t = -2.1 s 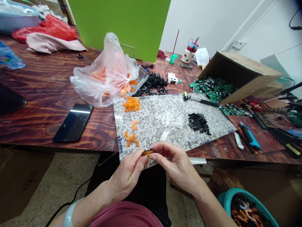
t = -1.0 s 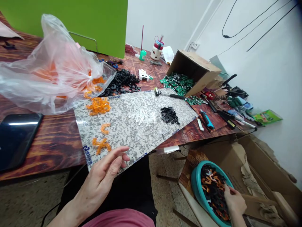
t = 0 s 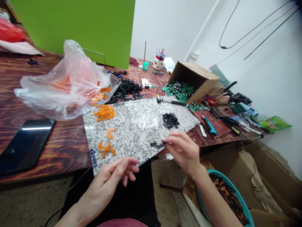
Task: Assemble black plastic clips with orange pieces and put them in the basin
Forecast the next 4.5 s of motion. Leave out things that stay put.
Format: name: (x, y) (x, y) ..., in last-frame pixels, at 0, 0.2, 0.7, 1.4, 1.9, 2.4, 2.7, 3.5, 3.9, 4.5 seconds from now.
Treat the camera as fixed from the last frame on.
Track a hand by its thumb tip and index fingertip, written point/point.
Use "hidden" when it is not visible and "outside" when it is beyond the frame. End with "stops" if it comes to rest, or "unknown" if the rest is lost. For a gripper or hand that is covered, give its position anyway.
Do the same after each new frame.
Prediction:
black plastic clip: (157, 144) (138, 166) (127, 156) (124, 152) (124, 155) (123, 154) (123, 155) (121, 160) (124, 167) (124, 169)
left hand: (128, 160)/(138, 163) (134, 157)/(142, 168) (123, 154)/(126, 160) (120, 157)/(127, 164) (120, 160)/(129, 165) (119, 158)/(123, 170) (119, 160)/(123, 171) (119, 162)/(121, 174) (121, 171)/(117, 190) (123, 166)/(122, 183)
right hand: (167, 143)/(164, 142) (147, 162)/(140, 164) (154, 132)/(154, 132) (127, 161)/(124, 165) (127, 163)/(125, 168) (124, 169)/(120, 168) (124, 168)/(122, 170) (125, 167)/(127, 165) (129, 171)/(127, 168) (128, 177)/(135, 164)

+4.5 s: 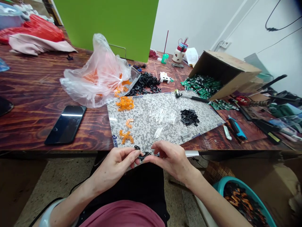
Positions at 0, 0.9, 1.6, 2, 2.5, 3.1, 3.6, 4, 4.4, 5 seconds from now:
black plastic clip: (143, 154) (141, 149) (138, 150) (138, 152) (133, 150) (136, 147) (138, 146) (138, 150) stops
left hand: (142, 152)/(140, 167) (138, 149)/(142, 155) (137, 152)/(140, 159) (136, 156)/(140, 165) (134, 153)/(141, 150) (135, 149)/(139, 160) (137, 148)/(140, 159) (138, 155)/(135, 169) (138, 156)/(137, 170) (138, 149)/(141, 155)
right hand: (146, 162)/(152, 152) (144, 155)/(146, 148) (142, 156)/(144, 148) (142, 159)/(141, 152) (140, 156)/(135, 147) (139, 158)/(136, 162) (141, 154)/(139, 158) (141, 154)/(146, 155) (139, 163)/(148, 152) (143, 158)/(142, 156)

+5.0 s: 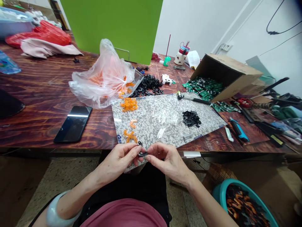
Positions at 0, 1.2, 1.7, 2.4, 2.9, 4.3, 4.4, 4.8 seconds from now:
black plastic clip: (142, 151) (140, 156) (131, 144) (138, 144) (139, 145) (142, 159) (141, 159) (160, 157)
orange plastic piece: (133, 124) (133, 124) (132, 123) (136, 150) (137, 149) (141, 161) (141, 161) (160, 159)
left hand: (142, 147)/(145, 154) (138, 161)/(139, 175) (126, 142)/(130, 152) (132, 146)/(138, 156) (135, 147)/(140, 158) (138, 165)/(142, 172) (138, 165)/(139, 176) (146, 164)/(151, 155)
right hand: (147, 157)/(146, 155) (146, 157)/(145, 165) (130, 125)/(133, 123) (146, 146)/(140, 143) (147, 148)/(140, 143) (143, 164)/(142, 161) (144, 164)/(143, 163) (169, 162)/(167, 158)

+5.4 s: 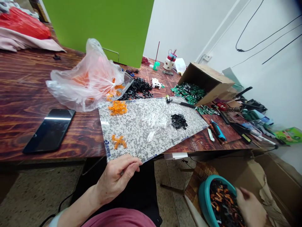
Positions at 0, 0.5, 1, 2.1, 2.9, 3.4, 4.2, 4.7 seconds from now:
black plastic clip: hidden hidden (177, 120) (143, 161) (132, 159) (126, 150) (128, 146) (128, 147)
right hand: (234, 185)/(237, 190) (154, 120)/(152, 120) (178, 118)/(177, 120) (143, 153)/(143, 157) (143, 114)/(146, 118) (137, 132)/(137, 135) (136, 149)/(134, 150) (128, 157)/(126, 160)

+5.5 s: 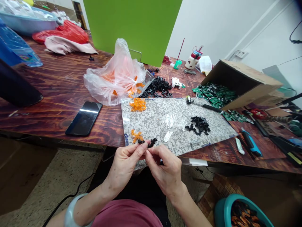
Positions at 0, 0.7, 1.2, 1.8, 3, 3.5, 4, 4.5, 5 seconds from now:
black plastic clip: (149, 143) (148, 143) (147, 150) (150, 154) (152, 147) (152, 143) (154, 142) (156, 147) (154, 152)
left hand: (147, 146)/(152, 143) (147, 147)/(150, 151) (147, 153)/(142, 167) (150, 152)/(152, 160) (153, 154)/(156, 151) (152, 147)/(156, 152) (153, 143)/(156, 149) (159, 154)/(159, 159) (156, 156)/(153, 169)
right hand: (149, 152)/(146, 157) (151, 152)/(151, 152) (151, 158)/(152, 158) (156, 159)/(163, 152) (156, 153)/(157, 151) (153, 155)/(158, 152) (161, 147)/(160, 144) (161, 147)/(159, 144) (155, 148)/(154, 153)

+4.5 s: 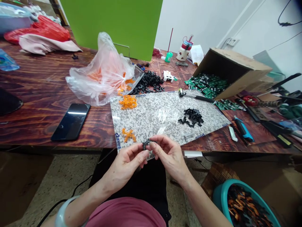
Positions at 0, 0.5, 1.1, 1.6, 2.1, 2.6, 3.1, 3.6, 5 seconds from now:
black plastic clip: (146, 144) (144, 150) (144, 146) (144, 144) (142, 142) (137, 139) (134, 140) (119, 137) (138, 136)
orange plastic piece: hidden hidden hidden hidden hidden hidden (126, 133) (127, 131) (138, 138)
left hand: (149, 151)/(151, 157) (147, 154)/(145, 167) (143, 142)/(147, 152) (144, 145)/(145, 156) (140, 145)/(141, 156) (132, 140)/(137, 150) (129, 143)/(134, 153) (115, 140)/(123, 145) (135, 141)/(141, 151)
right hand: (151, 144)/(150, 141) (145, 145)/(145, 151) (148, 137)/(143, 143) (148, 140)/(148, 150) (144, 144)/(146, 152) (144, 133)/(140, 143) (137, 132)/(136, 137) (129, 133)/(130, 133) (145, 139)/(141, 137)

